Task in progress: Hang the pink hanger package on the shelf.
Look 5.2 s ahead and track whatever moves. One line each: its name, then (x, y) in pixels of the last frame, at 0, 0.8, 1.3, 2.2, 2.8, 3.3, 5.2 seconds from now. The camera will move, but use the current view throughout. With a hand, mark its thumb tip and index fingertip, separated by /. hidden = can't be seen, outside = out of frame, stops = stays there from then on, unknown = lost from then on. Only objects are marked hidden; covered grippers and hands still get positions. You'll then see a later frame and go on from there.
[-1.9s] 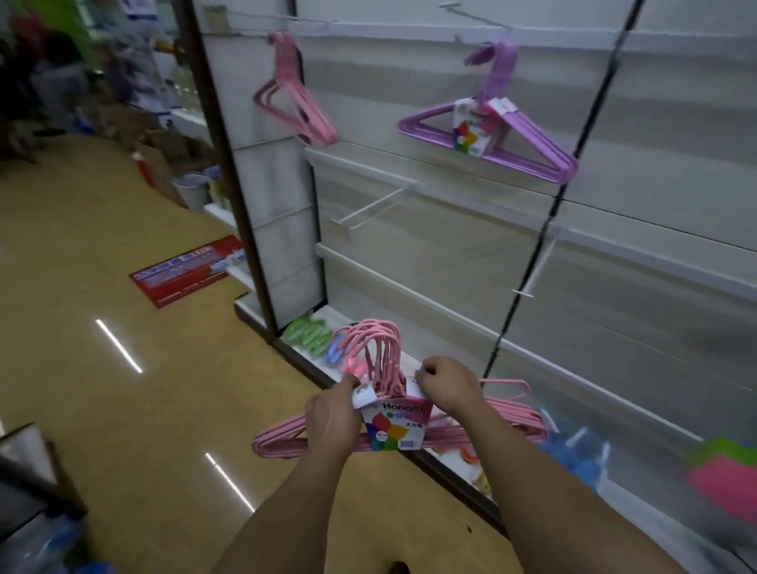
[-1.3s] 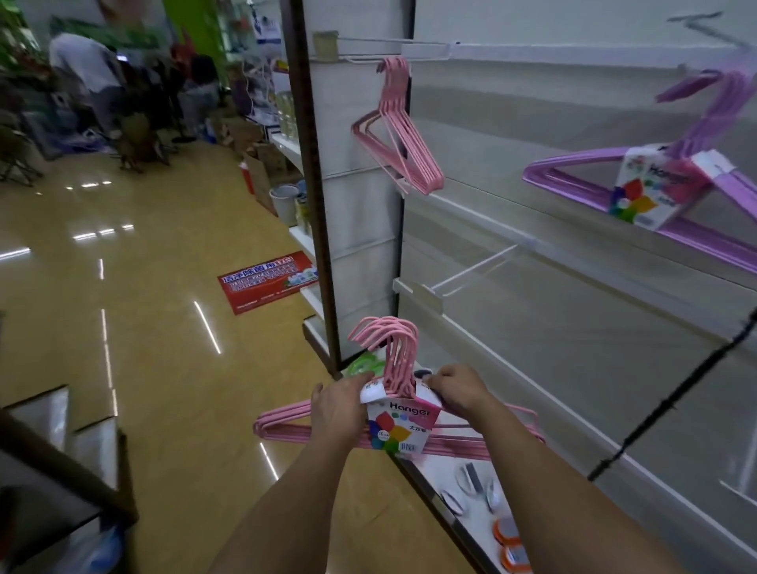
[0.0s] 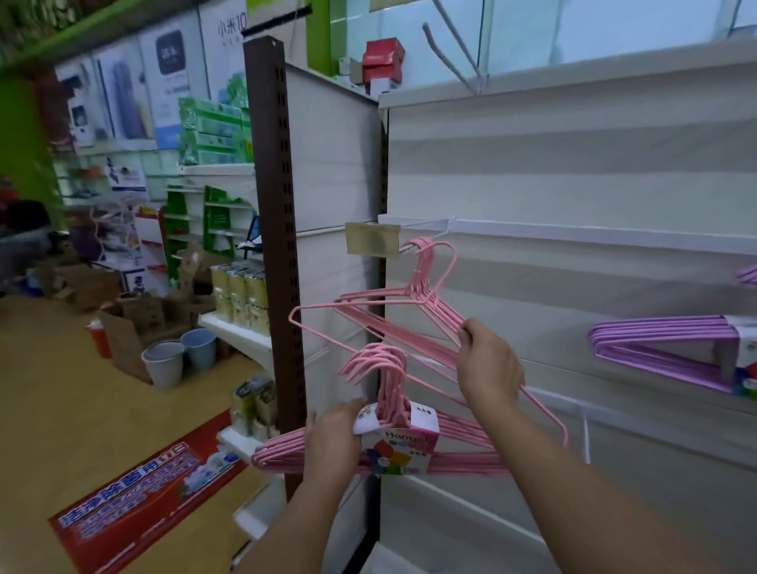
pink hanger pack with colorful label: (397, 446) (406, 396) (416, 402) (433, 385) (444, 380) (440, 344) (440, 320)
single pink hanger: (420, 343) (413, 316) (407, 324) hidden hidden hidden hidden
bunch of loose pink hangers: (420, 317) (420, 317) (411, 307) (418, 293) (373, 270) stops
left hand: (356, 423)/(366, 392) (363, 361)/(378, 351) (375, 364)/(387, 359) (392, 348)/(407, 340) (402, 346)/(422, 342) (405, 302)/(420, 292) (431, 285)/(431, 292)
right hand: (473, 327)/(466, 341) (437, 308)/(441, 315) (424, 304)/(443, 290) (446, 294)/(463, 282) (412, 293)/(444, 277) (444, 255)/(450, 265) (431, 277)/(453, 287)

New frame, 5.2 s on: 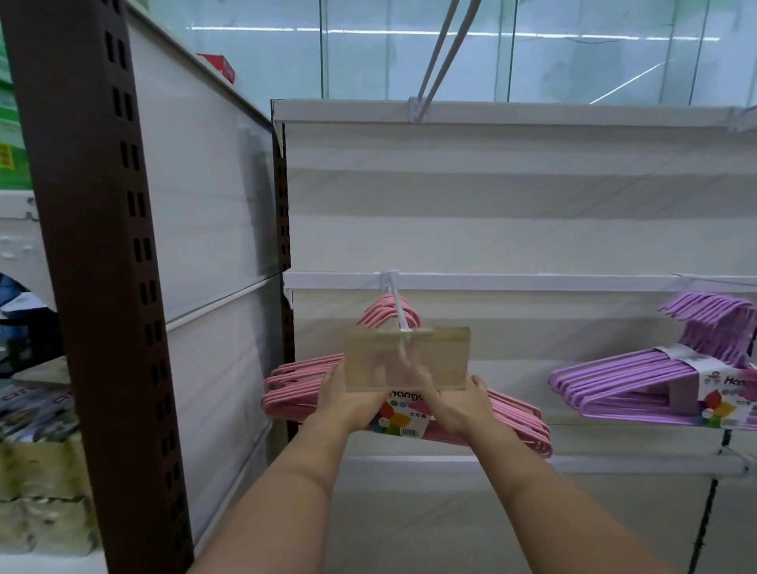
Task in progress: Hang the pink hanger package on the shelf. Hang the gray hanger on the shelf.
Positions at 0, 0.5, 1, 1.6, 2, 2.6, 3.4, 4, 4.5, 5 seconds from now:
pink hanger pack with colorful label: (405, 411) (399, 407) (394, 404) (389, 393) (389, 393) (389, 393) hidden hidden hidden hidden

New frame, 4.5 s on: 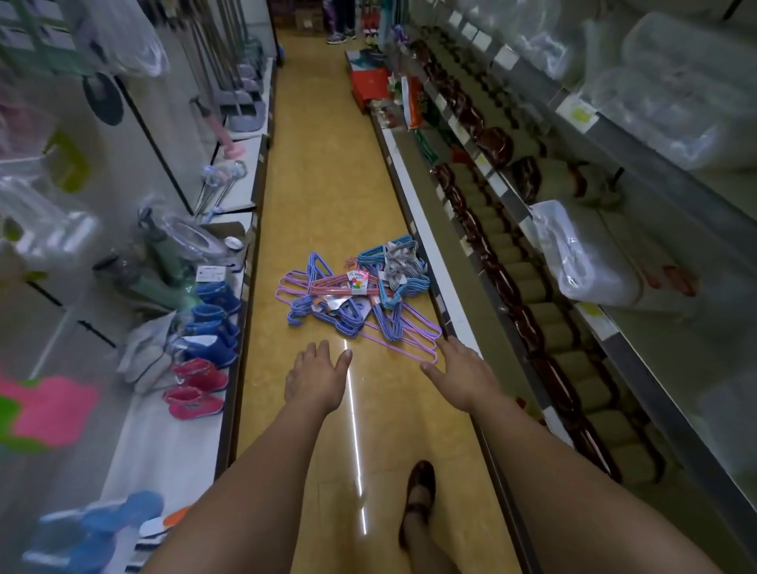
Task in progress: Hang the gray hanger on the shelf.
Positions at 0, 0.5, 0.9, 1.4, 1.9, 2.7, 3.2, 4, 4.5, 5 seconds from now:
gray hanger pack with white label: (394, 265) (394, 265) (394, 265) (394, 265) (394, 265) (390, 264) (390, 268) (369, 268) (375, 266) (372, 234)
left hand: (347, 348)/(323, 336) (376, 251)/(357, 250) (371, 229)/(358, 234) (361, 233)/(354, 240) (374, 274)/(365, 275) (384, 286)/(379, 273) (384, 271)/(388, 277) (377, 275)/(378, 271) (360, 261)/(356, 245) (353, 216)/(355, 215)
right hand: (420, 359)/(435, 333) (425, 255)/(435, 244) (413, 225)/(421, 219) (394, 226)/(402, 226) (394, 272)/(401, 268) (389, 277)/(389, 267) (387, 282)/(393, 286) (379, 266)/(383, 270) (391, 258)/(391, 256) (387, 217)/(386, 214)

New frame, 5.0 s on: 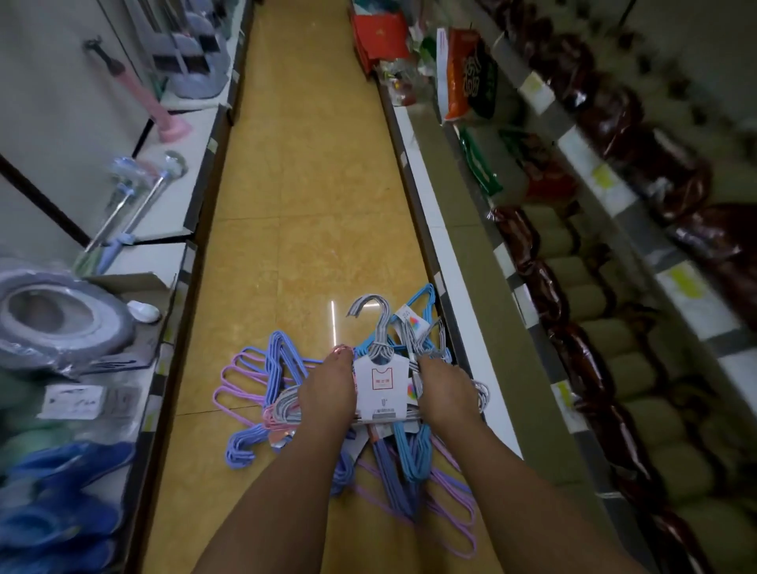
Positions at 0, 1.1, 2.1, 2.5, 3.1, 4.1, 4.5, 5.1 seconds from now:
right hand: (423, 386)/(420, 371) outside unknown

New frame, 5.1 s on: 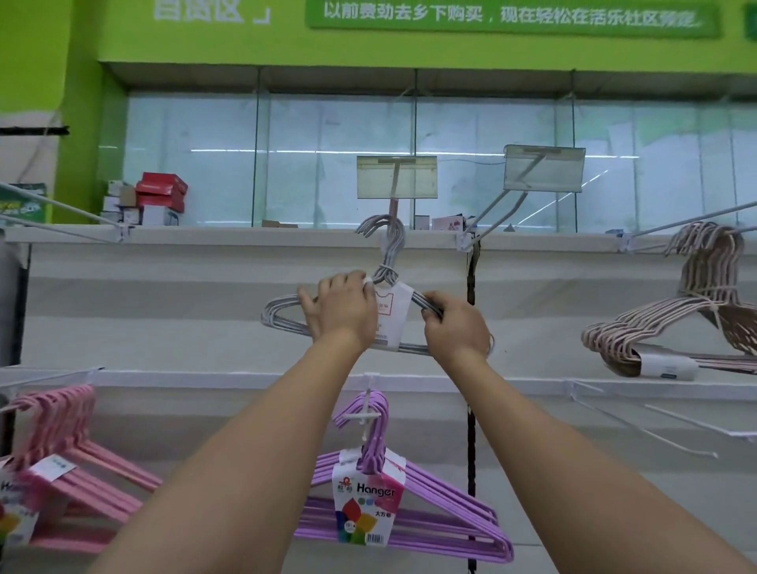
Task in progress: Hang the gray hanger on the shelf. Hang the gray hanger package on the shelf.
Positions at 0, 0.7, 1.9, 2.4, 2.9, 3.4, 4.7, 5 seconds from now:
left hand: (364, 278)/(360, 273) (365, 299)/(365, 285) (361, 352)/(354, 321) (334, 494)/(310, 463) outside outside unknown
right hand: (429, 307)/(418, 300) (427, 306)/(427, 312) (446, 345)/(451, 334) (464, 501)/(467, 482) outside unknown

